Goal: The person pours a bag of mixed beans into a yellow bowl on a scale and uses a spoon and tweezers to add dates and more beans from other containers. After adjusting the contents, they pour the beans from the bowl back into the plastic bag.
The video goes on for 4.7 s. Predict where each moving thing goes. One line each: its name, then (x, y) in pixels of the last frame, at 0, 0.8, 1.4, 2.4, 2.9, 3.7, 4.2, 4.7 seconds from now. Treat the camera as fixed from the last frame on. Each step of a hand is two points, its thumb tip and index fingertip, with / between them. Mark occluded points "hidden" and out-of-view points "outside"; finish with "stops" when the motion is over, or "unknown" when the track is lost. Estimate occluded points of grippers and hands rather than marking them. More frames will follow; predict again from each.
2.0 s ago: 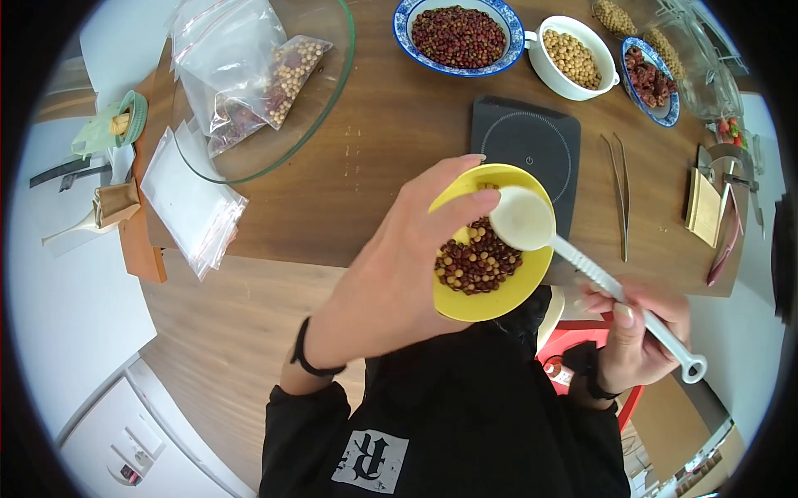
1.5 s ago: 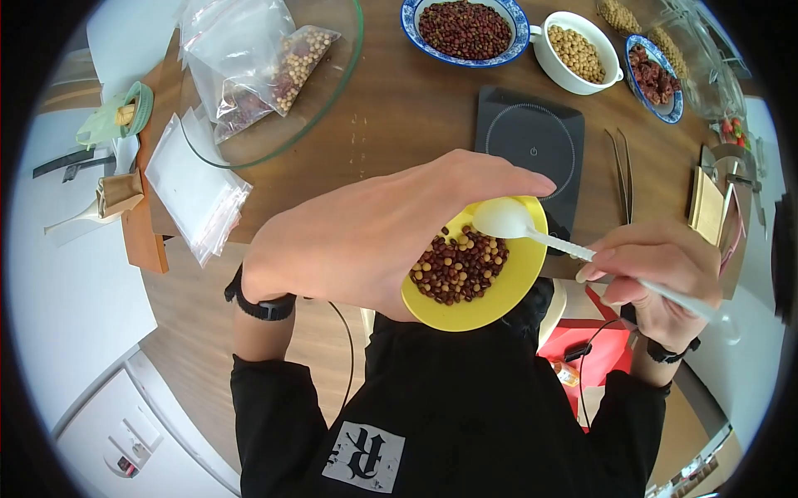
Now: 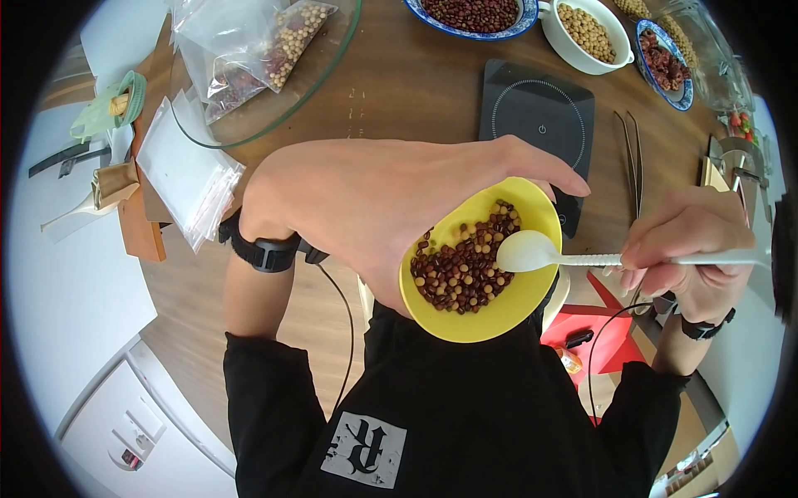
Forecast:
white plastic spoon: (617, 259) (615, 237) (613, 264) (601, 249) (598, 241) (607, 248) stops
left hand: (434, 314)/(556, 183) (433, 318)/(558, 194) (434, 318)/(562, 201) (427, 318)/(557, 213) (422, 326)/(552, 217) (423, 317)/(551, 212) stops
right hand: (641, 319)/(634, 260) (637, 225)/(627, 227) (647, 305)/(636, 254) (623, 275)/(606, 252) (614, 246)/(602, 241) (628, 255)/(620, 241) (634, 283)/(621, 249) (632, 273)/(623, 251)

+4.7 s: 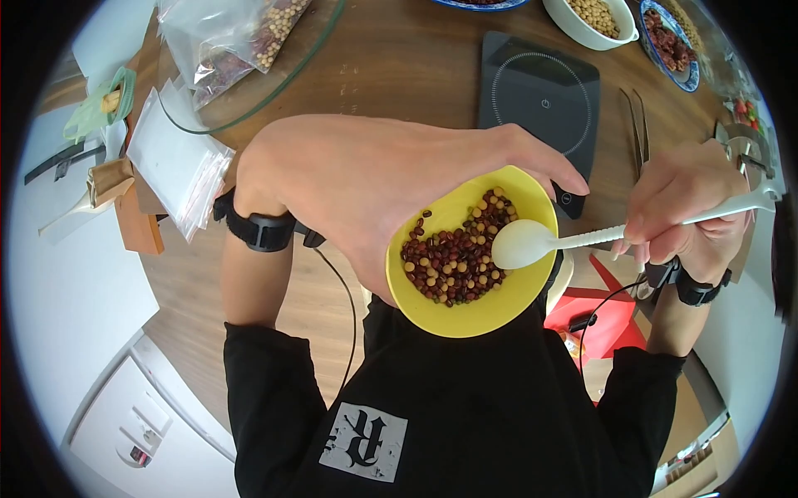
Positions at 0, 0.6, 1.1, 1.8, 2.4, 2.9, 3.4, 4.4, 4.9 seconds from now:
yellow bowl: (471, 253) (469, 253) (466, 256) (462, 251) (462, 240) (495, 158) (492, 95) (496, 69) (490, 78)
white plastic spoon: (625, 232) (617, 231) (608, 236) (597, 227) (600, 201) (679, 100) (684, 48) (690, 171) (600, 227)
left hand: (419, 304)/(559, 187) (418, 303)/(560, 185) (413, 302)/(556, 189) (411, 301)/(553, 176) (406, 298)/(543, 167) (480, 237)/(490, 81) (496, 172)/(462, 22) (505, 144)/outside (510, 162)/outside
right hand: (653, 256)/(640, 231) (652, 255)/(627, 231) (628, 232)/(620, 230) (628, 191)/(612, 214) (655, 152)/(627, 172) (727, 118)/(704, 101) (693, 53)/(682, 40) (721, 218)/(706, 188) (575, 289)/(621, 256)

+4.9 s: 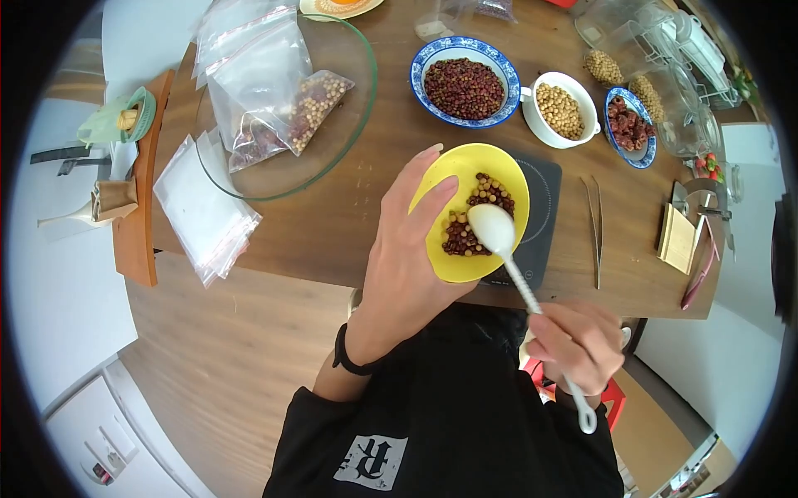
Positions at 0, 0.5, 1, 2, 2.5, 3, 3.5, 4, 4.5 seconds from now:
yellow bowl: (473, 213) (480, 223) (482, 225) (478, 228) (476, 229) (474, 233) (488, 235) (497, 227) (494, 227)
white plastic spoon: (530, 301) (571, 277) (560, 266) (555, 250) (551, 235) (529, 231) (552, 240) (556, 254) (543, 289)
left hand: (481, 259)/(456, 174) (485, 261)/(479, 200) (488, 263)/(485, 211) unknown
right hand: (516, 337)/(541, 317) (589, 286)/(584, 274) (560, 284)/(572, 267) (562, 274)/(571, 256) (572, 257)/(574, 236) (559, 238)/(542, 227) (595, 250)/(574, 244) (593, 265)/(576, 258) (549, 314)/(557, 305)

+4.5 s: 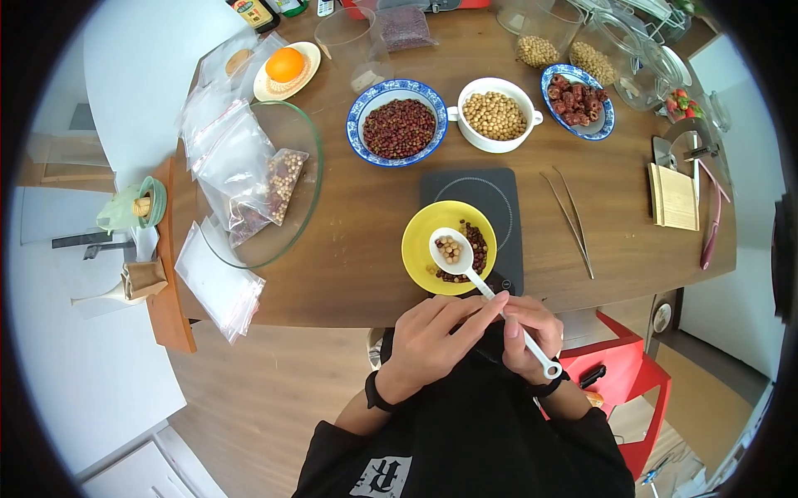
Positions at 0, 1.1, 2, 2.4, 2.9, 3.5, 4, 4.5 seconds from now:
white plastic spoon: (491, 296) (433, 319) (414, 313) (409, 307) (397, 297) (395, 304) stops
metal tweezers: (572, 222) (575, 209) (517, 260) (512, 255) (521, 235) (506, 253) (498, 254) (513, 251)
left hand: (478, 315)/(496, 295) (441, 310)/(435, 301) (421, 309)/(423, 299) (417, 303)/(419, 291) (404, 293)/(405, 280) (403, 301)/(405, 290) unknown
right hand: (505, 319)/(510, 309) (574, 221)/(586, 214) (535, 284)/(517, 251) (526, 278)/(506, 245) (541, 258)/(519, 231) (518, 276)/(500, 245) (513, 276)/(492, 246) (530, 271)/(511, 239)

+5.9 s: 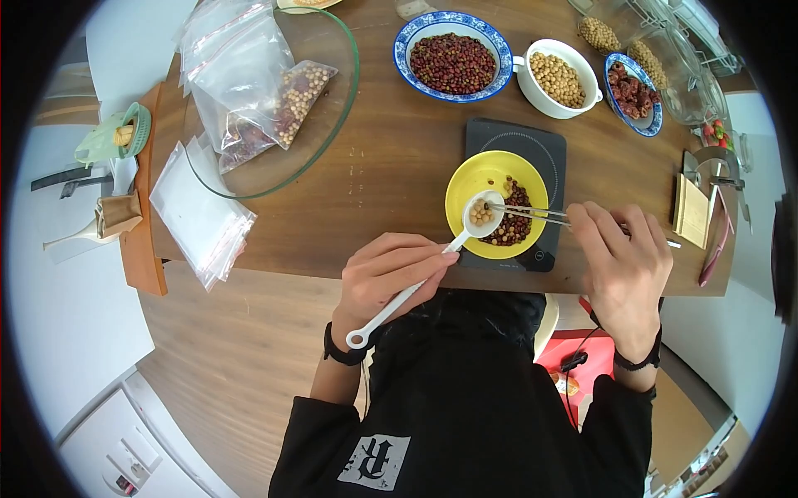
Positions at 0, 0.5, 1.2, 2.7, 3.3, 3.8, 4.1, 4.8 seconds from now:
white plastic spoon: (431, 266) (434, 266) (437, 266) (473, 119) (550, 87) (466, 183) (522, 226) (573, 292)
metal tweezers: (574, 220) (572, 217) (573, 221) (585, 236) (617, 213) (625, 201) stops
right hand: (589, 246)/(581, 211) (588, 242)/(581, 209) (587, 244)/(577, 211) (598, 249)/(606, 232) (623, 232)/(635, 232) (624, 215)/(644, 215) (544, 351)/(580, 285) (559, 357)/(592, 334)

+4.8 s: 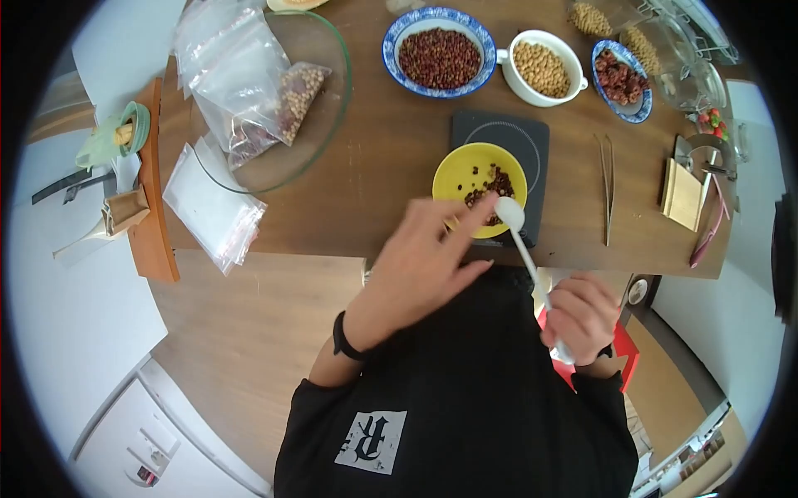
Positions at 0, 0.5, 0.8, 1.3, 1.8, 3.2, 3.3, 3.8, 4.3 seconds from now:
yellow bowl: (480, 189) (484, 188) (484, 196) (482, 206) (484, 217) (476, 195) (473, 191) (461, 173) (464, 174)
white plastic spoon: (534, 274) (530, 231) (524, 242) (548, 243) (566, 245) (547, 270) (554, 266) (552, 260) (544, 256)
left hand: (479, 266)/(490, 195) (485, 232)/(470, 142) (481, 233)/(461, 142) (478, 242)/(454, 147) (476, 254)/(455, 146) (479, 241)/(431, 140) (480, 234)/(432, 142) (473, 210)/(412, 130) (475, 212)/(420, 131)
right hand: (521, 327)/(549, 310) (525, 237)/(524, 226) (525, 264)/(528, 245) (540, 279)/(549, 256) (588, 261)/(583, 251) (553, 344)/(563, 305) (565, 331)/(570, 300) (564, 297)/(561, 281) (565, 288)/(558, 272)

